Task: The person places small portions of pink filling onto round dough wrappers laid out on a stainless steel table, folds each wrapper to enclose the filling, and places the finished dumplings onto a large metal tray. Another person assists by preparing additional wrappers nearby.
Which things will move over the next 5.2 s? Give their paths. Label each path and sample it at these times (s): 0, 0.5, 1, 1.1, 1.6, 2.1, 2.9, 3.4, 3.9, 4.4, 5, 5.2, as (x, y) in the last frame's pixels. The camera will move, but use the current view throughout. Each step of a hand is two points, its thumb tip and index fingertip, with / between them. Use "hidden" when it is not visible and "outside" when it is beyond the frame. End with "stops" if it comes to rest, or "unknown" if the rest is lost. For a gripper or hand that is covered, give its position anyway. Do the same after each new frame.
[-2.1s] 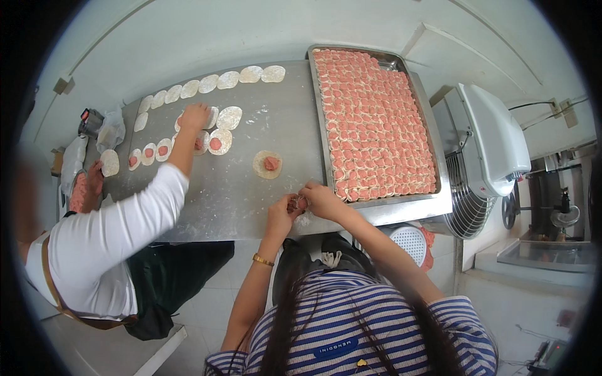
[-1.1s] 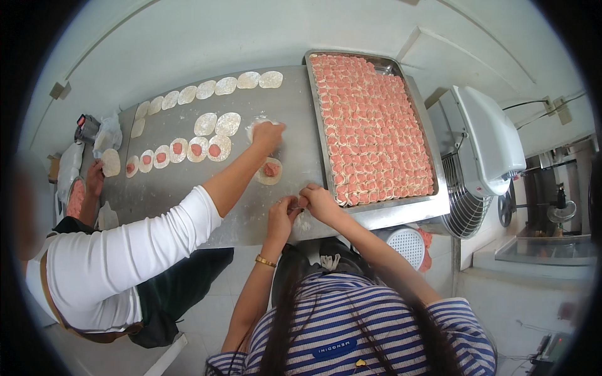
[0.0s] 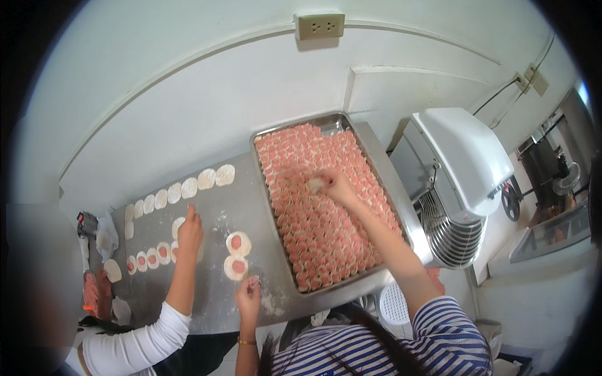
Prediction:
dumpling with pink filling: (316, 185) (324, 130) (316, 130) (316, 130) (316, 136) (320, 135) (316, 130) (315, 129) (319, 129) (321, 130) (324, 128) (326, 127)
left hand: (258, 285)/(256, 278) (271, 262)/(269, 256) (266, 289)/(263, 284) (267, 289)/(265, 284) (267, 274)/(265, 268) (306, 131)/(306, 127) (312, 133)/(311, 135) (305, 125)/(303, 122) (245, 261)/(243, 257) (258, 305)/(253, 300) stops
right hand: (318, 191)/(315, 177) (326, 127)/(325, 125) (318, 131)/(316, 130) (318, 129)/(316, 129) (320, 132)/(317, 131) (323, 134)/(321, 130) (320, 130)/(319, 125) (319, 129)/(317, 124) (319, 129)/(317, 125) (321, 131)/(320, 128) (327, 129)/(325, 128) (327, 128)/(325, 126)

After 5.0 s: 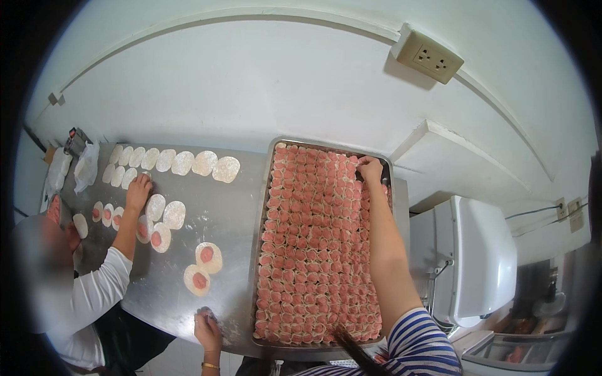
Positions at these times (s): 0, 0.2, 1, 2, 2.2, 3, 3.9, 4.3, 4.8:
round dough wrapper with pink filling: (197, 280) (197, 280) (197, 280) (192, 277) (192, 290) (211, 318) (200, 326) (207, 331) (216, 334)
left hand: (208, 319)/(206, 313) (209, 319)/(207, 314) (212, 317)/(211, 313) (187, 275)/(188, 270) (181, 285)/(191, 277) (203, 313)/(207, 305) (199, 322)/(198, 315) (215, 324)/(211, 321) (228, 331)/(222, 321)
right hand: (360, 166)/(359, 163) (361, 164)/(360, 161) (361, 146)/(355, 153) (269, 285)/(266, 276) (222, 304)/(223, 294) (231, 312)/(228, 305) (226, 320)/(225, 310) (226, 324)/(221, 314) (237, 323)/(232, 315)

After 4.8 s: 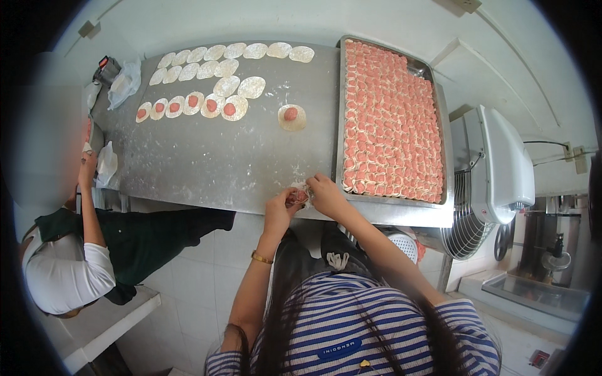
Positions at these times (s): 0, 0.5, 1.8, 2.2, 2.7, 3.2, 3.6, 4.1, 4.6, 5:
round dough wrapper with pink filling: (297, 196) (301, 195) (296, 186) (299, 183) (421, 75) (402, 73) stops
left hand: (302, 203)/(296, 191) (304, 199)/(298, 191) (296, 191)/(293, 186) (272, 166)/(269, 160) (272, 141)/(261, 140) (272, 144)/(263, 143) (273, 144)/(264, 143) stops
right hand: (312, 193)/(306, 183) (311, 193)/(307, 185) (306, 192)/(300, 184) (303, 186)/(299, 176) (420, 78)/(421, 72) (404, 74)/(401, 70) (405, 76)/(400, 71) (403, 69)/(399, 66) (402, 68)/(397, 67) (398, 66)/(396, 68)

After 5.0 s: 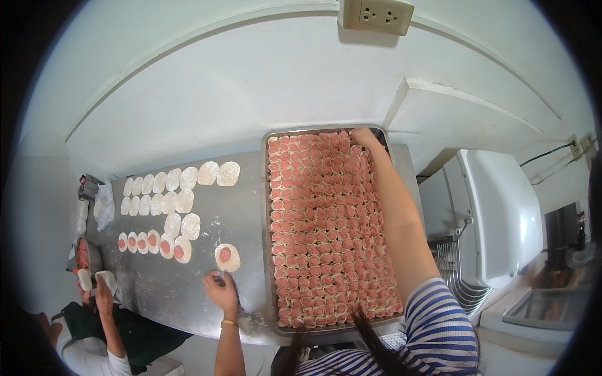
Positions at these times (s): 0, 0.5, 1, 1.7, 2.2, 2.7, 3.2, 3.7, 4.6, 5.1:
round dough wrapper with pink filling: (227, 258) (227, 257) (227, 308) (245, 315) (241, 318) (228, 321) (231, 320) (247, 320) stops
left hand: (225, 276)/(218, 277) (224, 267)/(220, 264) (219, 305)/(224, 296) (242, 315)/(240, 307) (244, 318)/(240, 307) (234, 318)/(231, 314) (238, 317)/(233, 316) (254, 322)/(246, 310) stops
right hand: (347, 134)/(346, 136) (348, 168)/(342, 159) (245, 294)/(242, 290) (259, 306)/(261, 300) (253, 314)/(249, 306) (242, 316)/(238, 306) (245, 315)/(239, 307) (261, 310)/(254, 306) (255, 316)/(250, 311) (259, 311)/(253, 306)

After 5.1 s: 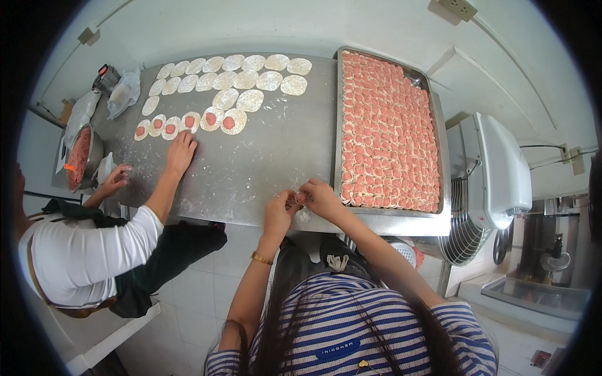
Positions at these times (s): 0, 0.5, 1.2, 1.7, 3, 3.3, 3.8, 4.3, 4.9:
round dough wrapper with pink filling: (299, 198) (298, 197) (297, 194) (362, 152) (399, 79) stops
round dough wrapper with pink filling: (233, 121) (233, 121) (233, 121) hidden (282, 155) stops
left hand: (298, 204)/(292, 195) (296, 204)/(292, 194) (271, 195)/(268, 190) (232, 150)/(223, 159) (251, 195)/(245, 200) stops
right hand: (306, 196)/(301, 189) (306, 194)/(302, 190) (303, 198)/(295, 188) (366, 160)/(360, 144) (400, 81)/(399, 79) stops

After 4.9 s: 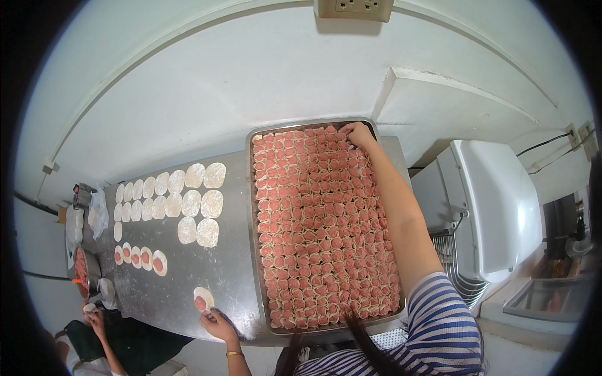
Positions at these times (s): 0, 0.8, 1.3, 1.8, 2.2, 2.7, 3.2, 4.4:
round dough wrapper with pink filling: (203, 300) (203, 301) (209, 305) (216, 320) (233, 317) (231, 319) (228, 323) (239, 327)
left hand: (211, 311)/(209, 313) (211, 310)/(208, 312) (206, 313)/(205, 306) (214, 322)/(212, 310) (226, 316)/(228, 307) (232, 316)/(230, 311) (233, 322)/(229, 318) (253, 322)/(247, 318)
right hand: (346, 136)/(340, 133) (358, 127)/(357, 119) (303, 230)/(297, 221) (239, 307)/(236, 303) (247, 306)/(244, 300) (246, 312)/(243, 304) (247, 311)/(244, 303) (255, 318)/(249, 315)

